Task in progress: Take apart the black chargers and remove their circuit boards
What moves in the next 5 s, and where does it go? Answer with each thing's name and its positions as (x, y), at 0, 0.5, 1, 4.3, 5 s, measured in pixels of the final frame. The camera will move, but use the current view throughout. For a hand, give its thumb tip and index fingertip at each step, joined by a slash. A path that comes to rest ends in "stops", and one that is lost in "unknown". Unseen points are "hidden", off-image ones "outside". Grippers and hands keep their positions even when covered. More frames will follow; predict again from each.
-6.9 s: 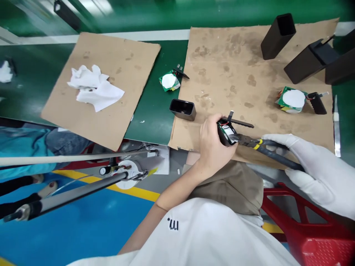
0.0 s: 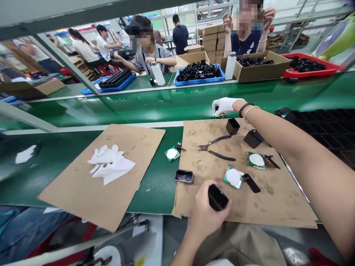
black charger casing: (217, 197) (217, 195) (216, 197) (237, 222) (248, 231)
green circuit board with plug cap: (220, 113) (224, 106) (230, 97) (299, 263) (291, 262)
left hand: (226, 200)/(217, 187) (227, 199)/(216, 185) (228, 201)/(216, 186) (254, 228)/(231, 185) outside/(247, 207)
right hand: (216, 117)/(215, 110) (212, 114)/(218, 111) (229, 90)/(228, 93) (265, 244)/outside (265, 238)/(265, 249)

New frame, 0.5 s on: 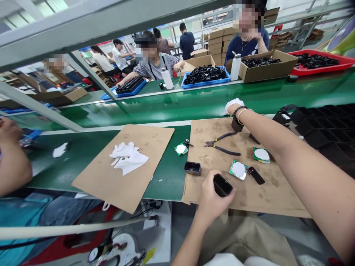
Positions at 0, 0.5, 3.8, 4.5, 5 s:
black charger casing: (222, 185) (222, 186) (240, 204) (248, 206) (245, 208)
green circuit board with plug cap: (229, 104) (234, 95) (284, 213) (278, 213) (273, 213)
left hand: (232, 188)/(222, 176) (233, 189)/(222, 176) (256, 209)/(235, 173) (273, 243)/(248, 187) (277, 244)/(251, 191)
right hand: (218, 113)/(223, 110) (233, 88)/(232, 92) (261, 209)/(281, 234) (262, 208)/(263, 218) (270, 214)/(255, 200)

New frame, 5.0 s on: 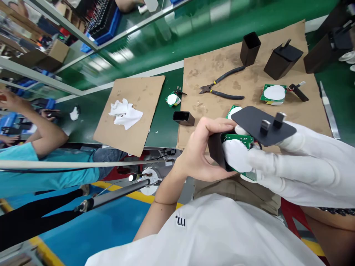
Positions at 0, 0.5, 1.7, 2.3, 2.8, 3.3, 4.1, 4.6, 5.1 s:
black charger casing: (221, 151) (222, 150) (237, 130) (228, 130) (224, 130) (229, 128) (229, 133) (225, 133) (233, 120)
left hand: (250, 182)/(233, 132) (252, 175)/(235, 134) (262, 144)/(238, 125) (234, 145)/(227, 126) (218, 135)/(222, 120) (223, 133)/(229, 124) (225, 129)/(233, 124) (207, 124)/(212, 119) (209, 127)/(213, 124)

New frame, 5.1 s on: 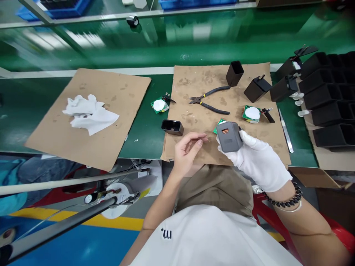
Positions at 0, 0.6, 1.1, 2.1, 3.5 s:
black charger casing: (229, 137) (233, 73) (235, 44) (211, 45) (211, 45)
black charger casing: (172, 127) (172, 127) (172, 127) (178, 129) (197, 142)
black charger casing: (235, 74) (235, 74) (235, 74) (200, 108) (202, 108)
left hand: (203, 139)/(205, 137) (204, 140)/(209, 140) (206, 140)/(212, 140) (192, 129)/(171, 118) (207, 154)/(201, 132)

